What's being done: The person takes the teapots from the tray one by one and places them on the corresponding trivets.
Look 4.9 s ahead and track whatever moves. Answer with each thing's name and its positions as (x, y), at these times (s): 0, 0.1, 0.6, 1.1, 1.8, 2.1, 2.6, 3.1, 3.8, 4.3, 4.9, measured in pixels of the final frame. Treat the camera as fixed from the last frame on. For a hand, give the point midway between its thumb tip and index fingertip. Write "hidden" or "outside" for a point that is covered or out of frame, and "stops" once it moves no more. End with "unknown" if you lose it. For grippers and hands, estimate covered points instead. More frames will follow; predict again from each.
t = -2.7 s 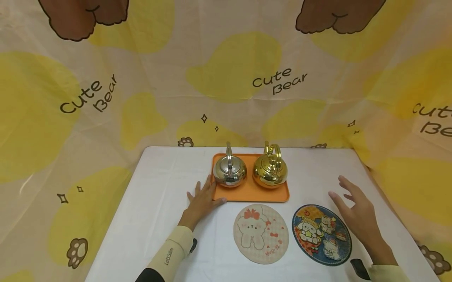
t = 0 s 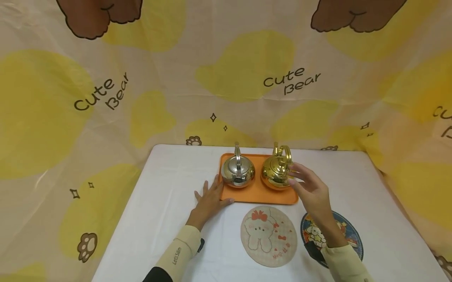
right hand: (290, 174) (287, 173) (275, 171) (265, 169) (254, 170) (249, 170) (241, 171) (236, 169) stops

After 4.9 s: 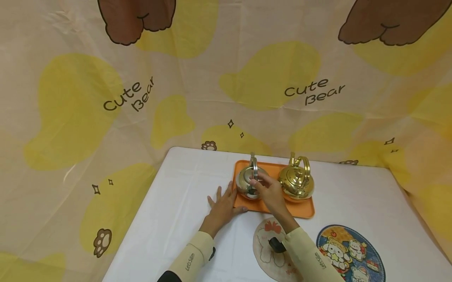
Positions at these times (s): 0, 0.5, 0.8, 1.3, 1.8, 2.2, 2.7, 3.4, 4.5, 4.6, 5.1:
silver teapot: (252, 181) (252, 183) (252, 184) (252, 185) (253, 186) (254, 187) (255, 191) (258, 195) (263, 205) (263, 206) (265, 209)
right hand: (248, 177) (249, 177) (249, 178) (250, 178) (250, 179) (252, 181) (254, 187) (258, 192) (265, 203) (265, 204) (268, 208)

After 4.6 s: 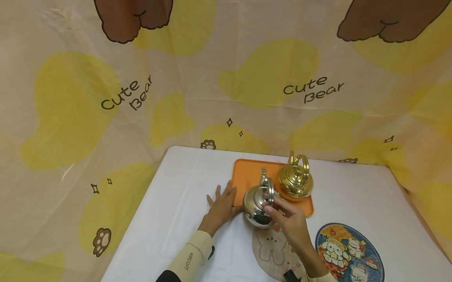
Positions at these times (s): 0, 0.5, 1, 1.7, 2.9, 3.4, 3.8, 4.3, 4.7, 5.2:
silver teapot: (262, 204) (264, 208) (267, 212) (274, 219) (280, 237) (282, 242) stops
right hand: (264, 203) (266, 207) (271, 211) (278, 220) (285, 242) (285, 248) (284, 252) (283, 253) (284, 250) (298, 232)

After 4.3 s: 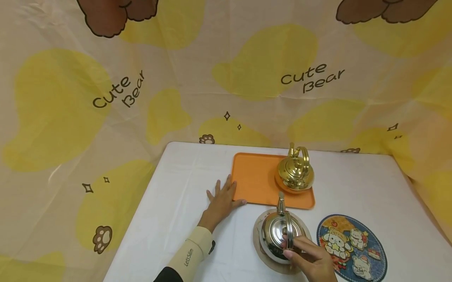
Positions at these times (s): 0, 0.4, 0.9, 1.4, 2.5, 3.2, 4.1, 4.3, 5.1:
right hand: (283, 247) (284, 244) (298, 226) (308, 204) (316, 175) (316, 169) (301, 169) stops

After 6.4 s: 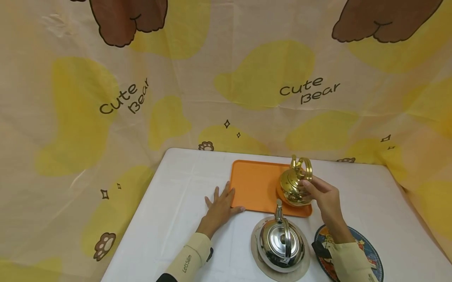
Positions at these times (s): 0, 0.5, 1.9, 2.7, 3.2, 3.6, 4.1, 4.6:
gold teapot: (297, 186) (300, 187) (313, 196) (323, 208) (332, 213) (336, 220) (341, 225) (346, 232)
right hand: (302, 180) (305, 181) (322, 194) (334, 209) (345, 214) (351, 220) (357, 227) (365, 233)

